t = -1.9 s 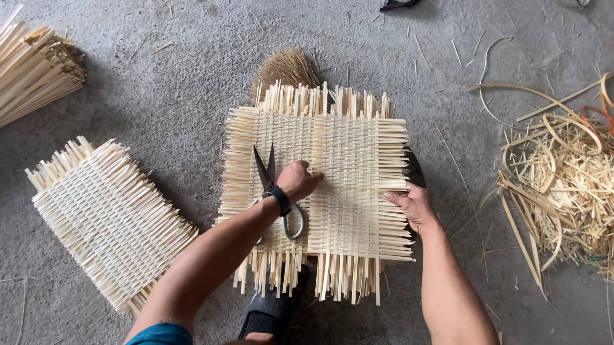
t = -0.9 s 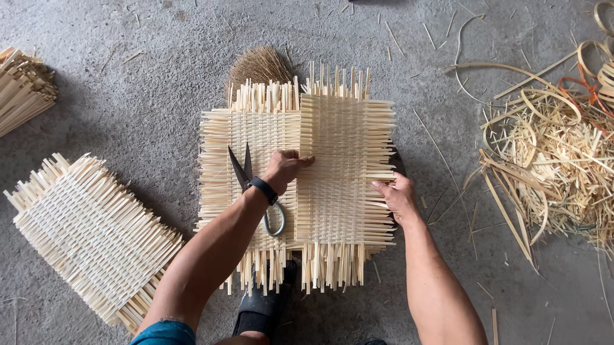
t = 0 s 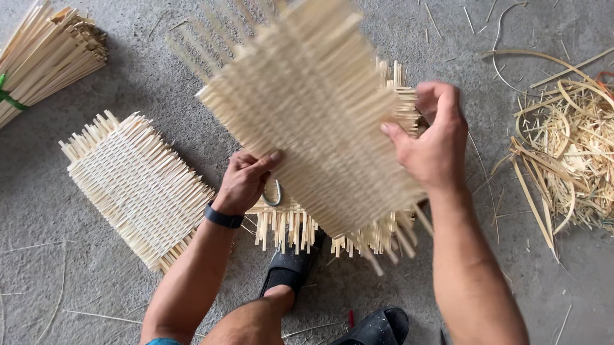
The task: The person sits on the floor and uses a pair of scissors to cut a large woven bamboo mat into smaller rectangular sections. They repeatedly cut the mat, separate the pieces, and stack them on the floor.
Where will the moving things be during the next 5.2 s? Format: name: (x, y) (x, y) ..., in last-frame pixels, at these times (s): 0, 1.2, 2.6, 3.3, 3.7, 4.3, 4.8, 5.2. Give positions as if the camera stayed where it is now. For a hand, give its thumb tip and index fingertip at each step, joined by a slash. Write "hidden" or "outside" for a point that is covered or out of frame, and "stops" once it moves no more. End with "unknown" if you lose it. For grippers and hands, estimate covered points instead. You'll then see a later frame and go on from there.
large scissors with grey handles: (271, 192) (271, 192) (315, 252) (318, 248) (322, 238) (319, 223) stops
rectangular woven bamboo mat piece: (312, 125) (279, 123) (313, 168) (315, 172) (318, 173) (316, 178) stops
left hand: (274, 153)/(265, 168) (255, 171)/(261, 166) (291, 193)/(296, 189) (295, 201)/(299, 202) (299, 205)/(302, 205) (299, 205)/(304, 207) stops
right hand: (392, 123)/(421, 99) (335, 184)/(338, 182) (306, 257)/(301, 270) (300, 255)/(302, 271) (306, 246)/(305, 264) (307, 234)/(306, 254) (309, 233)/(306, 248) (307, 231)/(305, 242)

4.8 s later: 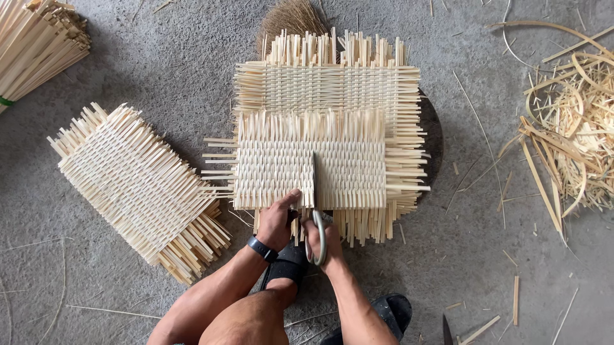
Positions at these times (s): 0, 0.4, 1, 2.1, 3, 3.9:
large scissors with grey handles: (316, 209) (313, 206) (324, 195) (283, 191) (268, 204) (268, 204)
rectangular woven bamboo mat piece: (310, 165) (309, 165) (308, 167) (353, 166) (352, 167) (314, 178)
left hand: (294, 193)/(299, 193) (292, 195)/(298, 194) (288, 196)/(294, 195) (263, 183)/(257, 176) (317, 180)/(309, 173) (278, 195)/(278, 192)
right hand: (307, 219)/(304, 234) (304, 217)/(303, 227) (321, 209)/(314, 221) (274, 224)/(299, 204) (353, 200)/(359, 190) (334, 223)/(332, 226)

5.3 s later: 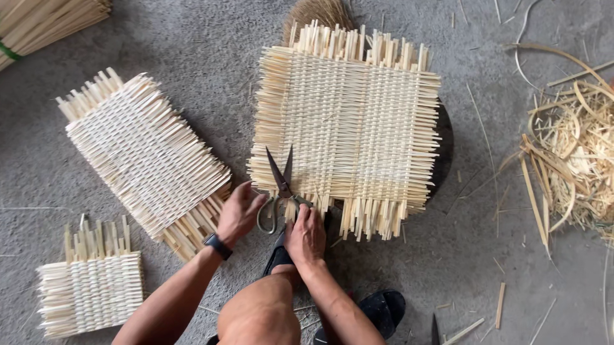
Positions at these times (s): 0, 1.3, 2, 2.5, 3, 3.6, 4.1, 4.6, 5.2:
large scissors with grey handles: (284, 192) (352, 267) (345, 262) (347, 234) (350, 246) (355, 215) (353, 212) (348, 202) (353, 172)
left hand: (259, 198)/(247, 185) (258, 158)/(250, 160) (258, 164)/(250, 160) (259, 167)/(257, 165) (263, 173)/(262, 177) (269, 175)/(246, 158) (333, 201)/(341, 183) (335, 197)/(341, 185) (336, 194)/(342, 183)
right hand: (289, 223)/(301, 208) (344, 274)/(337, 287) (331, 273)/(327, 278) (331, 242)/(331, 258) (338, 254)/(330, 269) (342, 230)/(339, 240) (340, 224)/(338, 238) (334, 211)/(334, 227) (340, 187)/(337, 194)

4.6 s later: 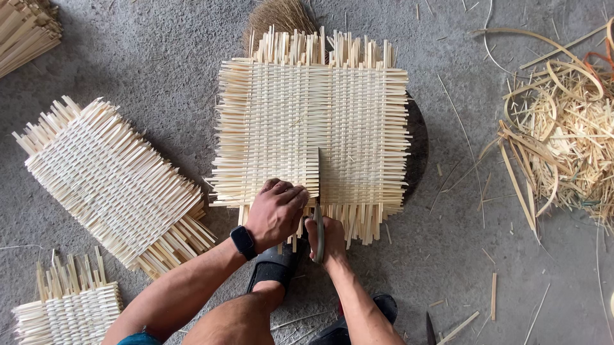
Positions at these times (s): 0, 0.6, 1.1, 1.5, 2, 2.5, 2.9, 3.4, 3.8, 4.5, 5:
large scissors with grey handles: (319, 206) (322, 175) (323, 158) (326, 171) (320, 153) (322, 157) (322, 136) (322, 130) (322, 118) (323, 111) (265, 168)
large woven bamboo mat: (313, 134) (314, 132) (316, 132) (320, 134) (315, 126) (313, 131) (315, 126) (316, 127) (318, 129) (320, 129) (367, 132)
left hand: (302, 202)/(307, 189) (298, 200)/(303, 188) (294, 195)/(300, 185) (291, 191)/(295, 181) (288, 192)/(292, 182) (285, 191)/(288, 181) (283, 195)/(286, 185) (286, 200)/(290, 190) (286, 209)/(289, 198) (280, 204)/(283, 192) (179, 231)/(193, 215)
right hand: (307, 215)/(310, 231) (313, 190)/(311, 198) (321, 172)/(314, 178) (314, 184)/(314, 195) (321, 160)/(310, 169) (316, 169)/(312, 183) (315, 151)/(313, 162) (323, 140)/(315, 148) (317, 134)/(314, 141) (325, 125)/(317, 134) (279, 174)/(295, 154)

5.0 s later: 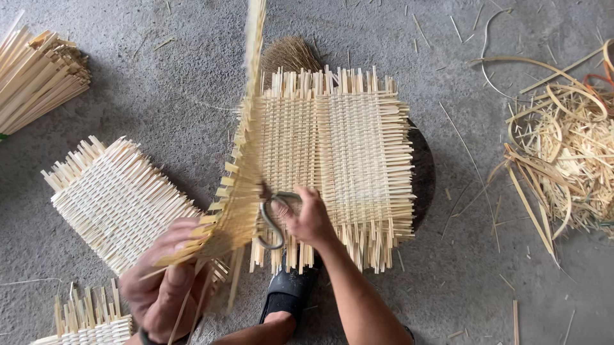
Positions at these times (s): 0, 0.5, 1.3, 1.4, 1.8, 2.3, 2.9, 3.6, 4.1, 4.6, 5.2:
large scissors with grey handles: (267, 196) (251, 203) (251, 203) (251, 203) (251, 203) (251, 203) (251, 203) (251, 203) (254, 198) (311, 270) (309, 272)
large woven bamboo mat: (363, 159) (377, 148) (362, 162) (361, 163) (364, 158) (373, 145) (349, 161) (264, 110) (230, 119) (262, 122) (298, 172)
long woven bamboo mat half: (235, 168) (126, 216) stops
left hand: (182, 263)/(196, 247) (290, 240)/(300, 212) (328, 164)/(315, 163) (328, 164)/(319, 170) (332, 160)/(324, 158) (319, 189)/(301, 186) (297, 193)/(304, 189) (229, 155)/(234, 155) (203, 162)/(212, 158) (235, 171)/(241, 162) (281, 193)/(287, 195)
right hand: (280, 202)/(295, 182) (413, 182)/(411, 183) (394, 174)/(391, 167) (394, 175)/(391, 168) (394, 175)/(403, 176) (425, 180)/(435, 159) (412, 192)/(411, 179) (301, 221)/(304, 218) (282, 220)/(283, 212) (322, 295)/(324, 283) (300, 280)/(298, 293)

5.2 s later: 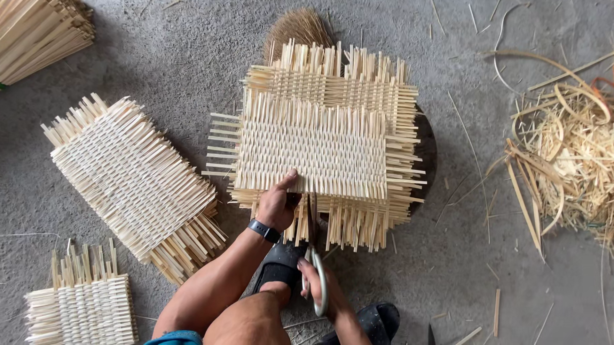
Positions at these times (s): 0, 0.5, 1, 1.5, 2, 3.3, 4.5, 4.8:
large scissors with grey handles: (313, 253) (315, 237) (317, 245) (316, 239) (316, 238) (317, 226) (320, 214) (335, 209)
large woven bamboo mat: (312, 153) (315, 160) (315, 162) (316, 163) (316, 162) (314, 167) (320, 174) (320, 173)
left hand: (293, 173)/(298, 175) (294, 183)/(300, 182) (294, 183)/(300, 184) (294, 185)/(299, 186) (293, 185)/(299, 185) (296, 190)/(299, 189) (300, 197)/(302, 199) (296, 197)/(302, 196)
right hand: (303, 260)/(299, 272) (305, 246)/(299, 262) (306, 250)/(300, 266) (304, 246)/(301, 258) (304, 246)/(303, 265) (307, 233)/(307, 252) (311, 224)/(310, 233) (329, 227)/(322, 233)

